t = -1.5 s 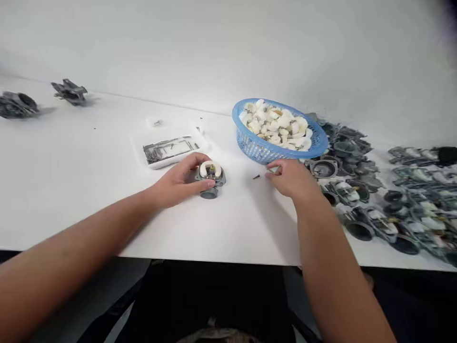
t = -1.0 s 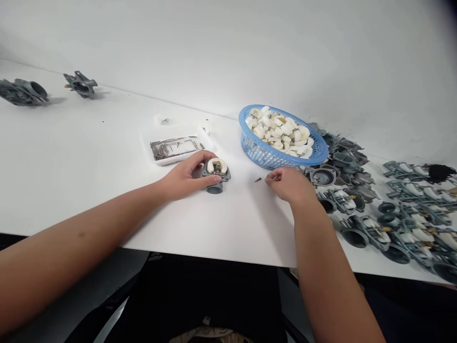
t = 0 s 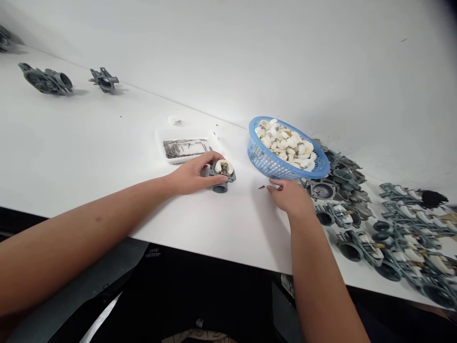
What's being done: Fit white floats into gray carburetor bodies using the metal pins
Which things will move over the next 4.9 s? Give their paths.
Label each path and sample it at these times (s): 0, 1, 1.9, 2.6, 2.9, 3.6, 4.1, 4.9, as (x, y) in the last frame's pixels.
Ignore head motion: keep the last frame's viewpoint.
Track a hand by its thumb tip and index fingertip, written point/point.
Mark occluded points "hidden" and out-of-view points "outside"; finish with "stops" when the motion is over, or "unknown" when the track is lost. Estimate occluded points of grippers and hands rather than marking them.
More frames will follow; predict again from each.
thin metal pin: hidden hidden hidden hidden hidden (198, 142) (206, 125) (261, 173)
right hand: (270, 187)/(271, 181) (261, 188)/(256, 182) (217, 138)/(216, 138) (201, 145)/(199, 144) (202, 147)/(199, 145) (204, 150)/(200, 148) (208, 128)/(211, 130) (263, 173)/(263, 175)

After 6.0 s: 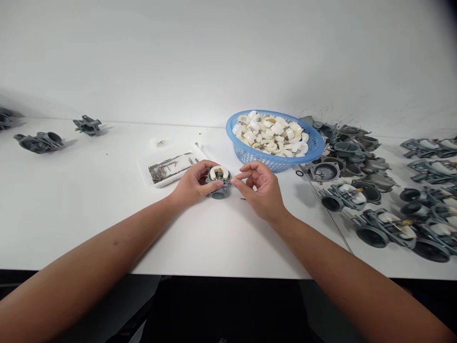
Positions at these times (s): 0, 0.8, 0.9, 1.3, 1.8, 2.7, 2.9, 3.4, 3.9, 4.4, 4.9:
right hand: (232, 180)/(241, 173) (233, 184)/(250, 187) (234, 183)/(251, 187) (231, 184)/(247, 185) (230, 183)/(249, 186) (230, 184)/(244, 189) (230, 184)/(241, 191) (232, 184)/(234, 191) (229, 183)/(232, 182) stops

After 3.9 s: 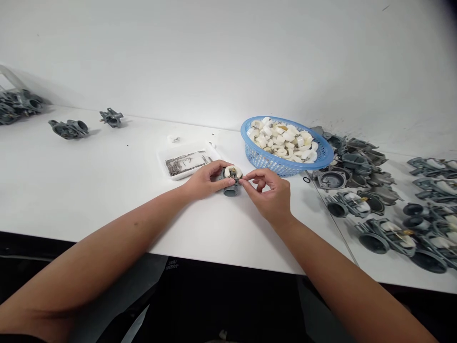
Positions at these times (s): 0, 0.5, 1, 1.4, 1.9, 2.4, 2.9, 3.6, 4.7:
gray carburetor body with white float: (231, 179) (232, 179) (230, 180) (232, 180) (232, 181) (228, 180) (230, 181) (237, 188) (242, 188)
left hand: (236, 181)/(235, 170) (234, 184)/(233, 169) (234, 184)/(233, 171) (235, 185)/(233, 171) (233, 196)/(233, 170) (233, 196)/(232, 170) (233, 197)/(231, 174) (233, 206)/(234, 177) (242, 186)/(245, 181)
right hand: (244, 181)/(246, 181) (243, 182)/(246, 182) (244, 182)/(244, 182) (242, 182)/(246, 175) (242, 185)/(247, 177) (244, 184)/(245, 179) (236, 190)/(245, 173) (227, 208)/(237, 176) (226, 201)/(244, 184)

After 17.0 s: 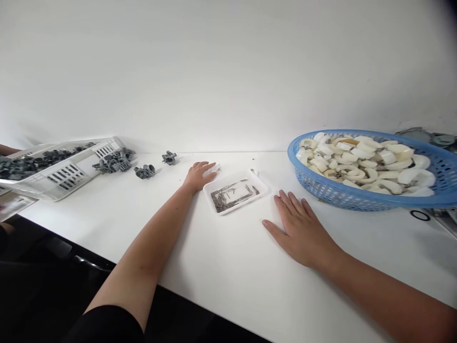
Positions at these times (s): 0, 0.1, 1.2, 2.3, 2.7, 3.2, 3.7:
white plastic float: (256, 172) (256, 172) (256, 172) (256, 172) (256, 169) (256, 164) (268, 174)
left hand: (215, 172)/(214, 163) (216, 174)/(215, 168) (207, 175)/(206, 164) (199, 186)/(187, 178) (262, 171)/(250, 159) (261, 170)/(256, 161) (274, 184)/(269, 166)

